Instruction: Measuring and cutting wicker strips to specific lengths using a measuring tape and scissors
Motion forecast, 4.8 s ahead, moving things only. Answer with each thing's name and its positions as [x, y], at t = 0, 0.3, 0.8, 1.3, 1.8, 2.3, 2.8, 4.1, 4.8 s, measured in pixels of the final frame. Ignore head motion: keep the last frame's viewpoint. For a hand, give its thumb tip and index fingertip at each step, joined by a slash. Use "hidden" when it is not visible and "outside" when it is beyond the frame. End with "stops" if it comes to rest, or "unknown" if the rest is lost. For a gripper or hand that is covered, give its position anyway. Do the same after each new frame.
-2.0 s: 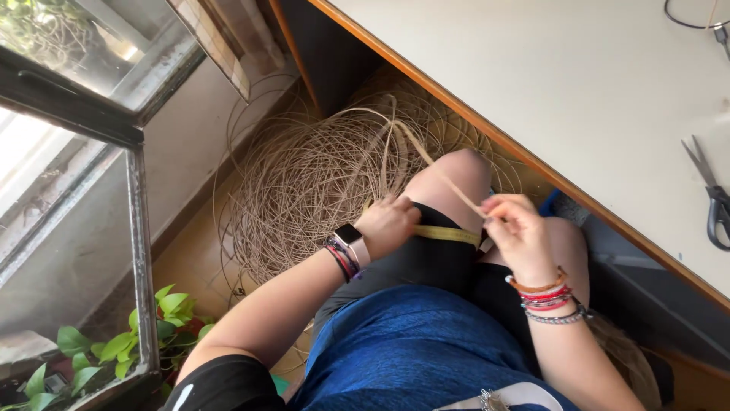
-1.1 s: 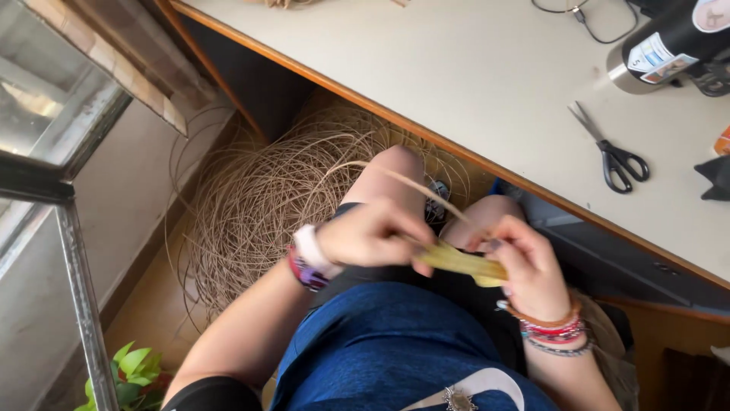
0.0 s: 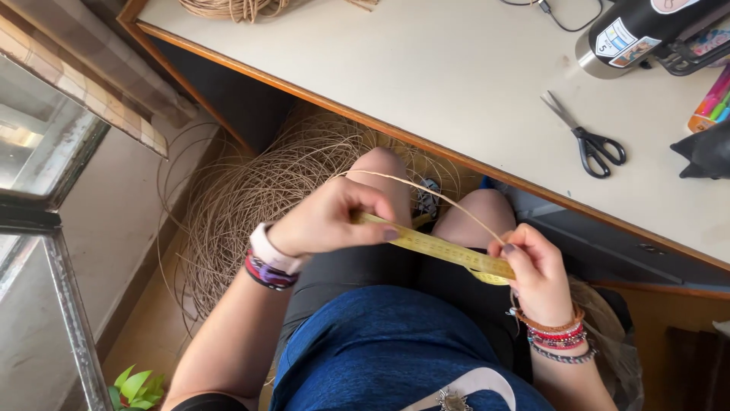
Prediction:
yellow measuring tape: [443, 249] [438, 237] [436, 229] [438, 231] [410, 219] [446, 245] [415, 248] [442, 255] [439, 253]
long tan wicker strips: [422, 188] [424, 183] [379, 193] [379, 181] [291, 154] [313, 193] [226, 196] [249, 227] [240, 224]
left hand: [395, 235]/[399, 231] [385, 199]/[390, 201] [438, 233]/[439, 234] [422, 207]/[421, 219] [300, 156]/[308, 171] [440, 252]/[436, 248] [328, 223]/[330, 215] [365, 235]/[364, 243] [348, 228]/[343, 240]
right hand: [504, 244]/[507, 254] [499, 240]/[494, 241] [445, 227]/[440, 223] [455, 237]/[449, 222] [509, 270]/[495, 274] [455, 258]/[449, 264] [499, 268]/[487, 269] [502, 271]/[495, 264] [508, 276]/[500, 270]

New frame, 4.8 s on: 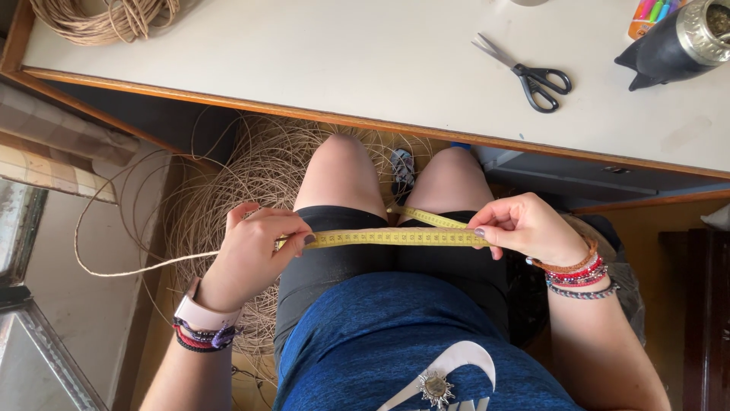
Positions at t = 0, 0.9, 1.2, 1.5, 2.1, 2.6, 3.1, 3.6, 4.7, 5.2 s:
black-handled scissors: [522, 72] [522, 72] [522, 72] [511, 67] [507, 173] [420, 222] [416, 232] [470, 116] [462, 106] [462, 106]
yellow measuring tape: [394, 237] [298, 251] stops
long tan wicker strips: [188, 258] [241, 291] [262, 283] [277, 268] [260, 254] [237, 290] [224, 317] [218, 306] [266, 247] [273, 243]
left hand: [305, 231]/[303, 245] [407, 244]/[406, 244] [430, 215]/[433, 213] [430, 175]/[437, 177] [409, 156]/[411, 175] [402, 204]/[404, 230] [398, 232]/[393, 258] [404, 205]/[399, 228] [434, 179]/[438, 181] [422, 178]/[422, 175]
right hand: [480, 236]/[472, 231] [419, 241]/[419, 238] [471, 188]/[454, 175] [536, 97]/[535, 66] [499, 189]/[488, 173] [415, 260]/[414, 245] [421, 271]/[414, 268] [483, 145]/[487, 122] [457, 191]/[446, 188] [440, 207]/[432, 224]

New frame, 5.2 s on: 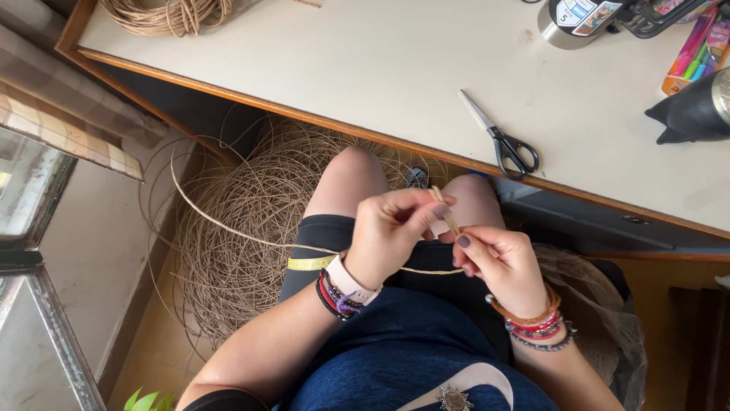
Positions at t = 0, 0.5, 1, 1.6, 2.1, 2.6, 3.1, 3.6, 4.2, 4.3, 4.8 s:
long tan wicker strips: [291, 245] [453, 291] [432, 208] [432, 213] [438, 215] [437, 230] [326, 251] [280, 271] [289, 266] [446, 247] [277, 257]
left hand: [448, 202]/[449, 199] [387, 197]/[347, 146] [325, 206]/[342, 202] [328, 210]/[332, 208] [346, 203]/[335, 200] [389, 239]/[381, 241] [446, 258]/[429, 246] [449, 269]/[444, 223] [452, 274]/[442, 245] [418, 243]/[406, 251] [449, 272]/[448, 242]
right hand: [460, 233]/[449, 249] [505, 243]/[495, 247] [560, 245]/[550, 250] [557, 247]/[550, 251] [551, 244]/[542, 250] [509, 240]/[500, 245] [467, 250]/[468, 253] [456, 254]/[459, 257] [462, 259]/[459, 262] [492, 255]/[487, 256] [462, 264]/[463, 267]

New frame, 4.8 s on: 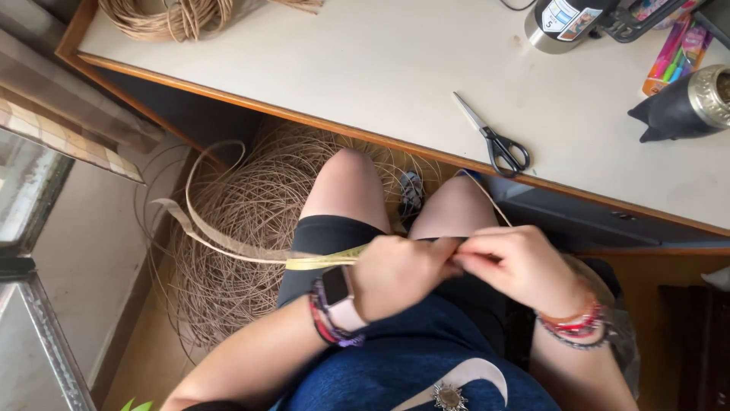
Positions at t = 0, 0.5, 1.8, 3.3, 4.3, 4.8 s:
black-handled scissors: [489, 135] [489, 135] [489, 135] [489, 135] [484, 152] [462, 227]
long tan wicker strips: [279, 258] [447, 254] [456, 255] [441, 230] [402, 193] [419, 208]
left hand: [448, 269]/[447, 240] [425, 278]/[431, 214] [435, 248]/[425, 258] [358, 222]/[370, 209] [387, 204]/[389, 212] [409, 218]/[408, 220]
right hand: [461, 261]/[462, 264] [480, 263]/[475, 264] [475, 258]/[470, 261] [538, 257]/[526, 263] [499, 187]/[501, 154] [462, 280]/[446, 253]

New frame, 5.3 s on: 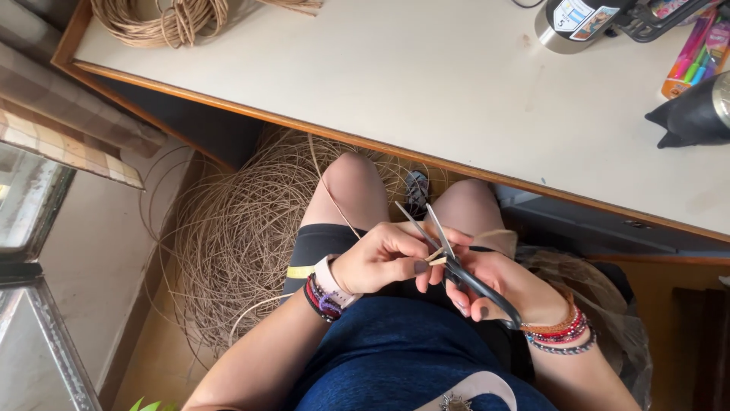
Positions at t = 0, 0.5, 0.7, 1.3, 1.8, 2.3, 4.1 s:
black-handled scissors: [453, 264] [505, 151] [503, 142] stops
long tan wicker strips: [435, 258] [428, 227] [438, 230] [447, 183] [440, 206] [437, 220] [438, 210]
left hand: [429, 271]/[426, 291] [418, 237]/[423, 257] [433, 241]/[435, 262] [442, 191]/[465, 182] [421, 170]/[439, 186] [356, 218]/[359, 237] [310, 210]/[321, 206]
right hand: [458, 320]/[439, 286] [515, 181]/[519, 158] [517, 167]/[507, 153] [449, 218]/[436, 222] [459, 224]/[451, 238] [510, 246]/[506, 256] [563, 244]/[569, 257]

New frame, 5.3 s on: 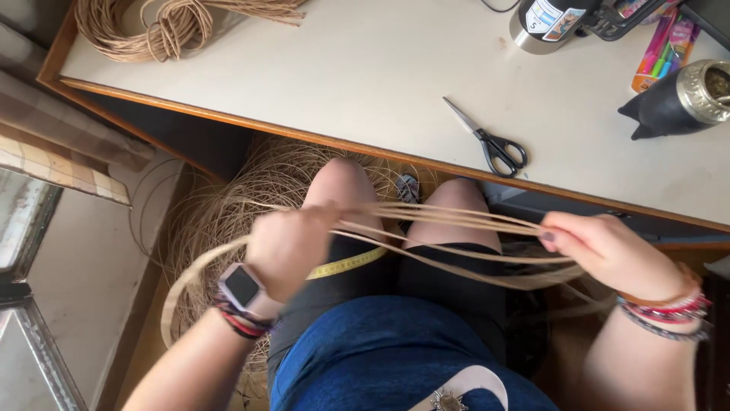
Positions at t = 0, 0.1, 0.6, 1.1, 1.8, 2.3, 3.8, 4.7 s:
long tan wicker strips: [433, 216] [426, 207] [433, 224] [335, 256] [331, 262] [317, 243] [440, 218] [416, 228]
left hand: [314, 223]/[322, 226] [294, 209]/[304, 211] [339, 233]/[349, 232] [440, 255]/[425, 253] [430, 256]/[424, 254] [421, 253]/[413, 211] [369, 226]/[373, 228] [335, 224]/[322, 233]
right hand: [547, 233]/[546, 247] [556, 235]/[553, 246] [525, 239]/[532, 248] [470, 255]/[477, 255] [474, 250]/[466, 249] [474, 247]/[477, 250] [521, 237]/[526, 245] [518, 247]/[501, 240]

